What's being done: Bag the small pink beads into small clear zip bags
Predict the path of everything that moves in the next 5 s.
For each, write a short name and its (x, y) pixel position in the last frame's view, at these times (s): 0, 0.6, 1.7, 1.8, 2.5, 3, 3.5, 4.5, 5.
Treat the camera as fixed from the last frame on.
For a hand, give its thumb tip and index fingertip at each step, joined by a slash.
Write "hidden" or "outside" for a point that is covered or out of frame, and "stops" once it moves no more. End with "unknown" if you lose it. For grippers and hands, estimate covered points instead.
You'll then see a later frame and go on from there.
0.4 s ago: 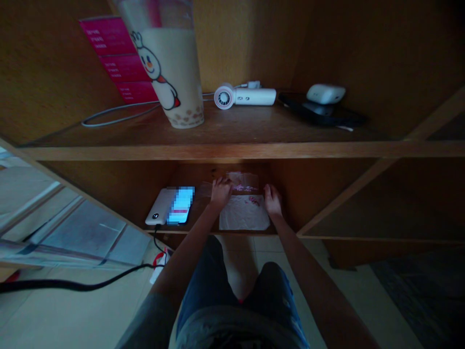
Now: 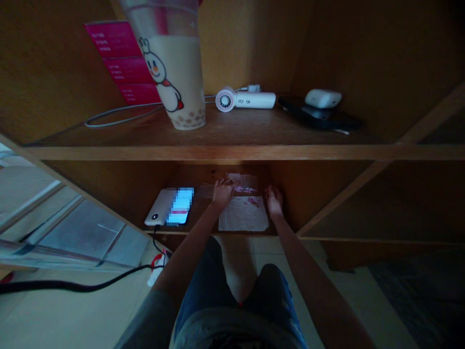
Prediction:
small clear zip bag: (241, 183) (239, 182) (239, 189) (239, 189) (240, 192) (242, 195) (242, 192) (238, 190) (238, 189)
left hand: (234, 188)/(236, 188) (227, 177)/(227, 177) (243, 195)/(243, 195) (243, 195)/(243, 196) (237, 196)/(241, 196) (239, 198)/(241, 195) (235, 195)/(233, 195) (231, 193)/(226, 184) (228, 188)/(229, 184)

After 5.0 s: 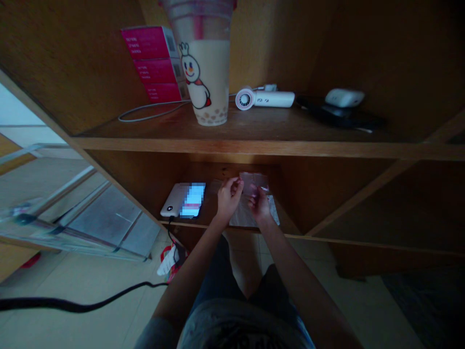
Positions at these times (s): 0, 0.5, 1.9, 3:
small clear zip bag: (251, 186) (251, 185) (231, 185) (222, 186)
left hand: (242, 184)/(242, 180) (244, 184)/(245, 177) (223, 189)/(221, 188) (214, 185)/(214, 176)
right hand: (257, 186)/(254, 187) (255, 191)/(254, 195) (246, 192)/(250, 194) (247, 193)/(248, 191)

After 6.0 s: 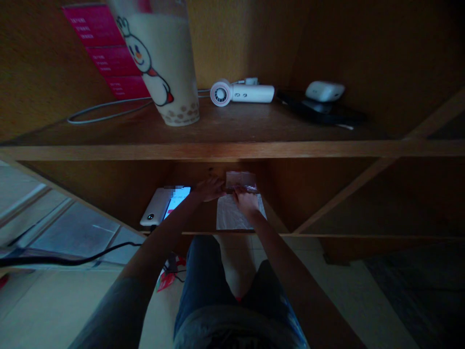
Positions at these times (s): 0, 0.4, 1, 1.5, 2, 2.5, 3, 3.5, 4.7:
small clear zip bag: hidden hidden hidden hidden hidden hidden hidden (242, 182) (252, 188)
left hand: (225, 195)/(224, 184) (226, 189)/(228, 180) (241, 197)/(243, 192) (259, 203)/(260, 202) (255, 202)/(257, 198) (251, 200)/(251, 200) (252, 203)/(252, 203) (246, 188)/(246, 185) unknown
right hand: (235, 193)/(235, 189) (234, 193)/(235, 189) (262, 180)/(255, 181) (265, 189)/(262, 189) (258, 198)/(254, 191) (260, 198)/(255, 192) (261, 197)/(256, 192) (261, 195)/(258, 191) (261, 190)/(260, 192)

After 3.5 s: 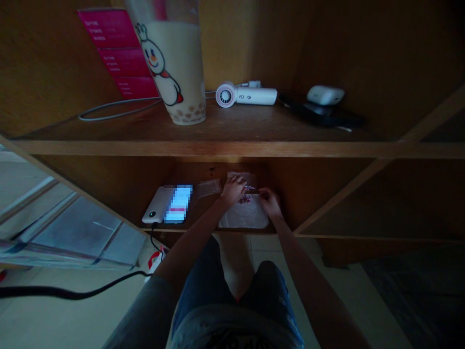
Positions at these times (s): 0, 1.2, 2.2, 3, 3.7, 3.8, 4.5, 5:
small clear zip bag: (243, 182) (253, 188) (254, 188) (251, 187) (244, 189) (244, 190) (244, 190) (242, 186)
right hand: (261, 196)/(258, 191) (262, 190)/(261, 193) (258, 194)/(255, 193) (257, 193)/(254, 192) (252, 194)/(251, 193) (254, 194)/(252, 193) (252, 187)/(249, 189) (252, 188)/(249, 190)

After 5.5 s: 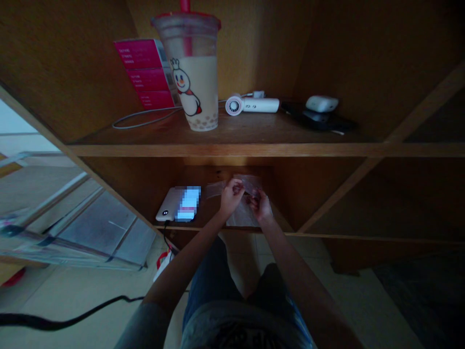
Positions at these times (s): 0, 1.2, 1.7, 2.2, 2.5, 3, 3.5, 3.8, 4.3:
small clear zip bag: (248, 187) (215, 181) (219, 181) (213, 188) stops
left hand: (244, 187)/(244, 183) (209, 188)/(208, 184) (233, 188)/(227, 177) (236, 192)/(234, 184) (237, 193)/(236, 183) (238, 193)/(236, 182) (238, 195)/(237, 184) stops
right hand: (258, 186)/(255, 194) (249, 191)/(251, 195) (249, 190)/(250, 186) unknown

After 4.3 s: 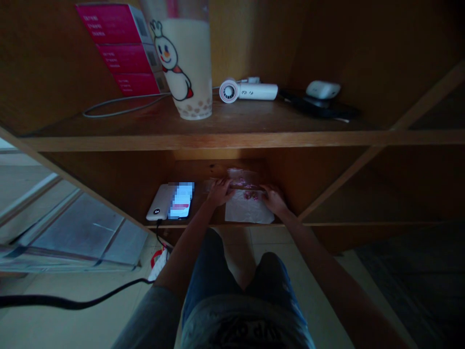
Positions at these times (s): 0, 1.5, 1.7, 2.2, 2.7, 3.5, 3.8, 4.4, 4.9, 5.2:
small clear zip bag: (247, 179) (252, 175) (258, 171) (254, 178) (245, 180) (249, 184) (248, 180) (253, 181) (249, 183) (247, 185)
left hand: (234, 191)/(232, 181) (235, 189)/(230, 176) (235, 188)/(231, 175) (244, 180)/(243, 177) (244, 181)/(243, 179) (253, 184)/(252, 186) (250, 190)/(252, 189) (247, 185)/(244, 183) (240, 186)/(240, 188) (236, 186)/(236, 187)
right hand: (264, 194)/(258, 185) (261, 177)/(257, 179) (265, 175)/(263, 177) (262, 181)/(260, 184) (263, 180)/(261, 179) (254, 184)/(251, 188) (252, 186)/(253, 188) (261, 181)/(260, 180) stops

